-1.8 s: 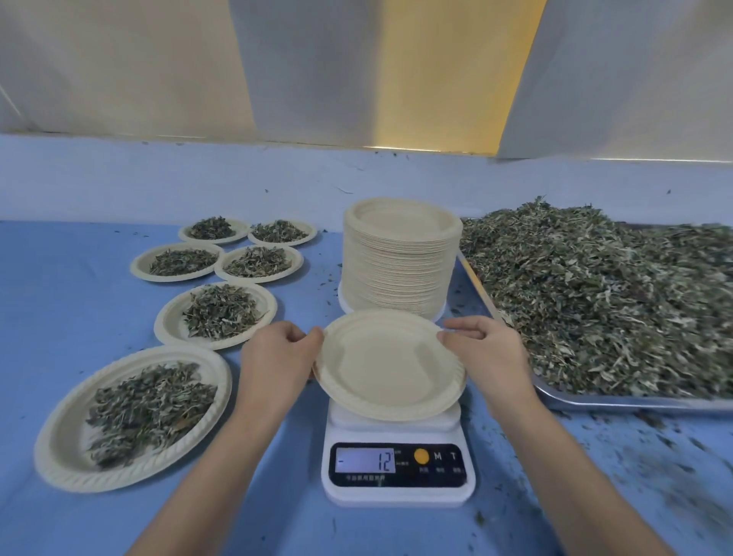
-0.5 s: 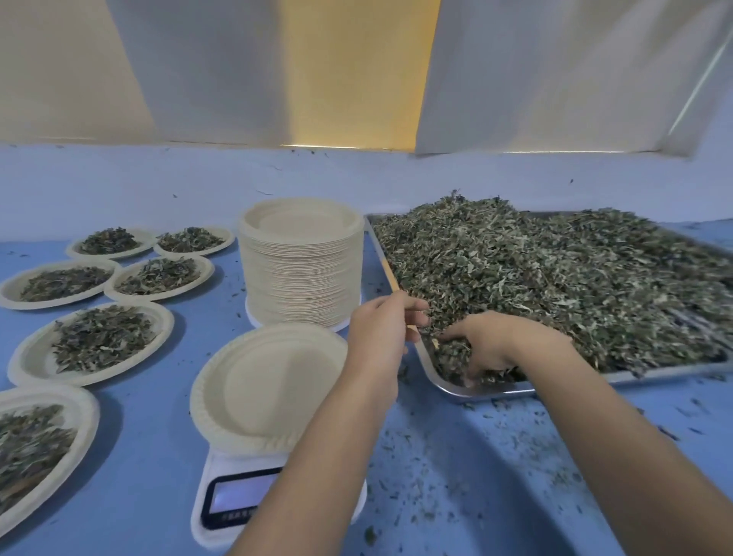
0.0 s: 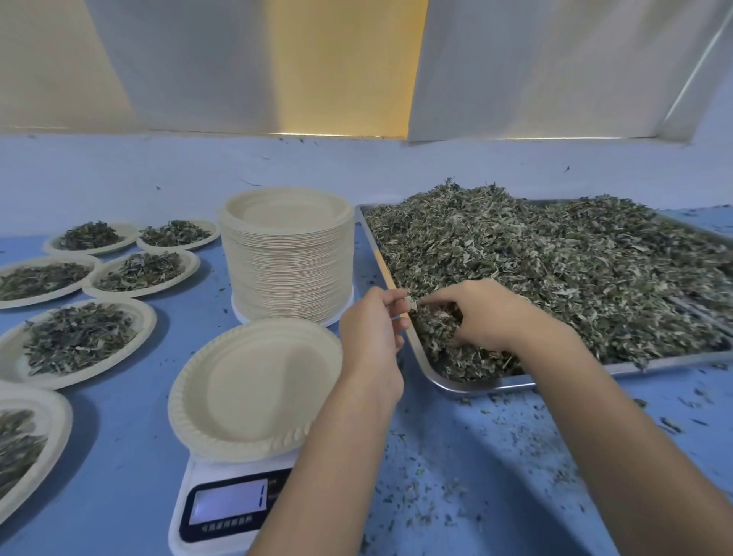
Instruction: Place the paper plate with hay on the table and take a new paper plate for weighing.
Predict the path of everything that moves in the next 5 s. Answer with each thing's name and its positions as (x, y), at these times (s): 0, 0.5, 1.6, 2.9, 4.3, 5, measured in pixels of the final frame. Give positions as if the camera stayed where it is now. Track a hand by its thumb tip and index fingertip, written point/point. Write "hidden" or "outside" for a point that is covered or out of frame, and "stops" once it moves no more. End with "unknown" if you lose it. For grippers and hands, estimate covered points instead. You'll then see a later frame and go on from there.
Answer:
handful of dried hay leaves: hidden hidden (438, 337) (305, 283) (291, 373) (291, 373)
left hand: (386, 302)/(410, 294) (401, 304)/(420, 295) (385, 304)/(404, 298) (254, 260)/(298, 242) (204, 273)/(239, 265) (301, 268)/(334, 266)
right hand: (458, 332)/(418, 293) (442, 333)/(434, 283) (451, 329)/(427, 318) (296, 294)/(260, 264) (278, 365)/(243, 333) (429, 316)/(410, 299)

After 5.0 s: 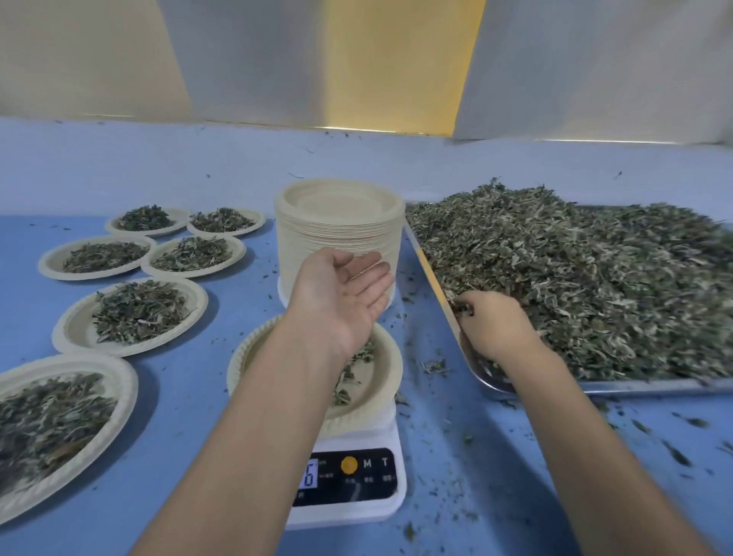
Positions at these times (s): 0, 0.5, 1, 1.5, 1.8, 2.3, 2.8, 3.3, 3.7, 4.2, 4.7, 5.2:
pinch of dried hay leaves: hidden hidden (469, 322) (447, 264) (343, 285) (327, 324) hidden hidden hidden hidden hidden hidden
pinch of dried hay leaves: hidden hidden hidden hidden hidden hidden hidden hidden hidden (469, 330) (479, 285) (347, 273)
left hand: (356, 258)/(388, 258) (405, 262)/(436, 261) (408, 267)/(438, 264) (329, 245)/(357, 238) (239, 241)/(271, 231) (255, 240)/(284, 230) (267, 241)/(297, 231) (319, 246)/(346, 237) (366, 240)/(395, 234) (373, 247)/(401, 239) (344, 250)/(373, 240) (256, 244)/(282, 239)
right hand: (473, 316)/(452, 297) (471, 328)/(455, 305) (478, 322)/(460, 322) (440, 259)/(440, 240) (333, 287)/(325, 271) (334, 292)/(323, 277) (331, 292)/(326, 280) (437, 281)/(426, 277) (482, 369)/(474, 342) (477, 335)/(470, 330) (490, 280)/(481, 274) (345, 274)/(344, 259)

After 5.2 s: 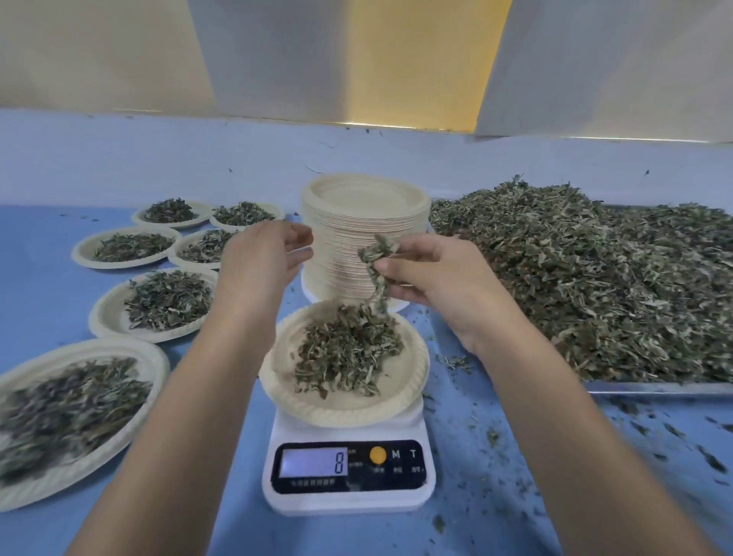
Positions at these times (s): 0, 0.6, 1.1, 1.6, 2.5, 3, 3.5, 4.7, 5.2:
beige paper plate: (345, 362) (342, 362) (346, 362) (338, 359) (103, 286) (0, 288) (18, 300) stops
handful of dried hay leaves: (346, 352) (346, 352) (346, 352) (346, 352) (150, 287) (32, 288) (37, 299) (18, 292) (18, 292)
pinch of dried hay leaves: (378, 266) (350, 323) hidden hidden hidden hidden hidden hidden hidden
left hand: (288, 235)/(314, 231) (296, 323)/(280, 337) (294, 319)/(277, 337) (290, 324)/(286, 338) (52, 283)/(36, 301) outside outside (292, 218)/(306, 215) (290, 216)/(304, 213)
right hand: (376, 266)/(375, 252) (331, 308)/(329, 292) (351, 277)/(346, 276) (397, 276)/(378, 277) (198, 268)/(198, 265) (125, 253)/(121, 259) (137, 249)/(139, 262) (343, 198)/(336, 199) (352, 208)/(337, 204)

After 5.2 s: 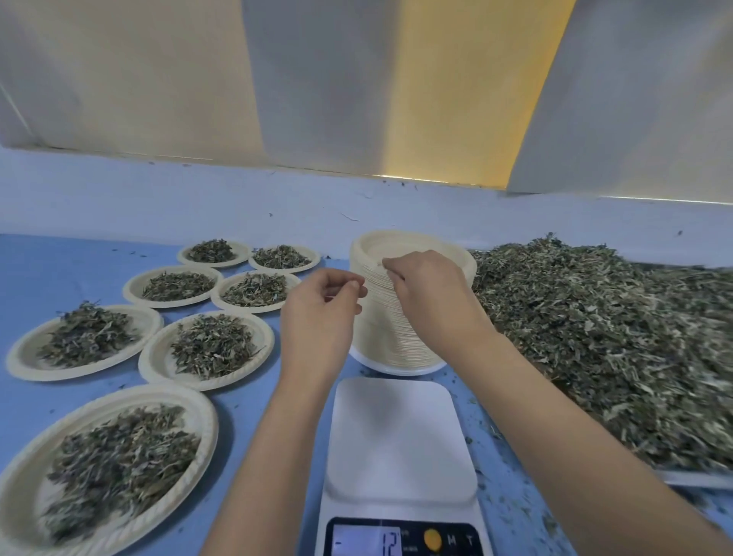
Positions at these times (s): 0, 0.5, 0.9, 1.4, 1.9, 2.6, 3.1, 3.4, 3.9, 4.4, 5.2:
beige paper plate: (412, 254) (362, 245) (396, 316) (399, 423) (403, 432) stops
handful of dried hay leaves: hidden hidden hidden hidden hidden hidden hidden hidden hidden (543, 367) (582, 328)
left hand: (349, 279)/(364, 278) (307, 260)/(321, 284) (326, 308)/(332, 275) (332, 386)/(319, 393) (350, 323)/(340, 346) (507, 326)/(529, 348) (511, 335)/(532, 354) (514, 340)/(535, 361) (518, 340)/(535, 361) (510, 342)/(528, 364) (492, 300)/(487, 315)
right hand: (403, 270)/(387, 264) (375, 309)/(353, 290) (466, 302)/(464, 267) (448, 374)/(442, 364) (498, 340)/(487, 349) (521, 362)/(515, 352) (538, 342)/(530, 330) (520, 364)/(503, 346) (525, 381)/(513, 359) (539, 351)/(527, 349) (587, 286)/(590, 271)

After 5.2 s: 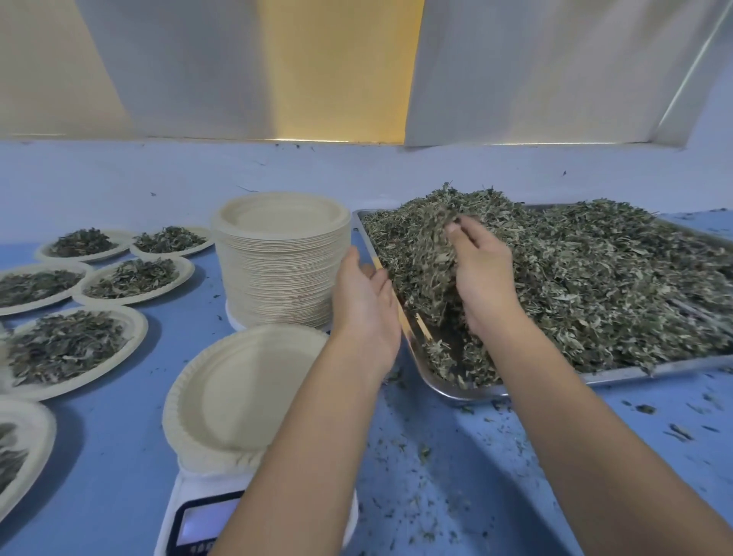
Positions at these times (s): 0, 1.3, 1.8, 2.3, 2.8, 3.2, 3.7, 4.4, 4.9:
handful of dried hay leaves: (435, 261) (262, 390) stops
small clump of dried hay leaves: hidden hidden hidden hidden hidden (260, 369) (250, 315) (244, 311) (251, 310)
left hand: (356, 248)/(366, 266) (113, 270)/(141, 247) (227, 274)/(272, 263) (232, 291)/(246, 281) (180, 291)/(199, 274) (174, 292)/(197, 273) (199, 289)/(229, 279) (240, 279)/(267, 277) (228, 274)/(264, 267)
right hand: (450, 223)/(456, 208) (228, 306)/(220, 317) (214, 295)/(191, 280) (183, 310)/(161, 260) (236, 324)/(235, 327) (243, 384)/(236, 368) (262, 301)/(254, 293) (243, 297)/(225, 285) (267, 259)/(249, 249)

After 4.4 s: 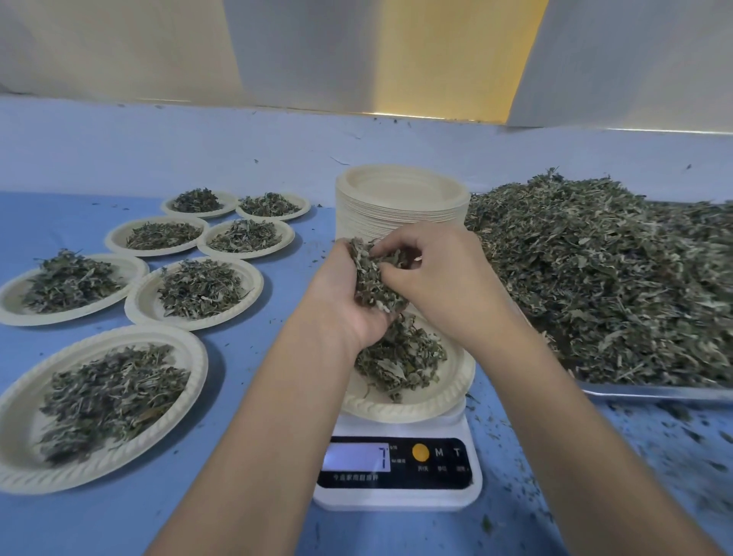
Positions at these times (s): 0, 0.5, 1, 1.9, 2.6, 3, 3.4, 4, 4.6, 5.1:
small clump of dried hay leaves: (376, 275) (377, 275) (529, 254) (556, 290) hidden hidden hidden hidden hidden hidden
pinch of dried hay leaves: hidden hidden hidden (562, 275) (441, 230) (381, 278) (383, 313) hidden hidden hidden
left hand: (370, 245)/(399, 245) (359, 239)/(394, 236) (510, 230)/(536, 229) (529, 246)/(559, 259) (412, 195)/(452, 218) (372, 223)/(394, 267) (368, 223)/(380, 269) (425, 232)/(448, 253) (534, 282)/(558, 282) (546, 284)/(557, 288)
right hand: (381, 261)/(364, 248) (407, 227)/(392, 216) (573, 229)/(544, 208) (573, 268)/(570, 253) (455, 222)/(446, 199) (392, 268)/(385, 256) (398, 274)/(387, 277) (441, 266)/(442, 276) (547, 337)/(539, 326) (561, 292)/(544, 286)

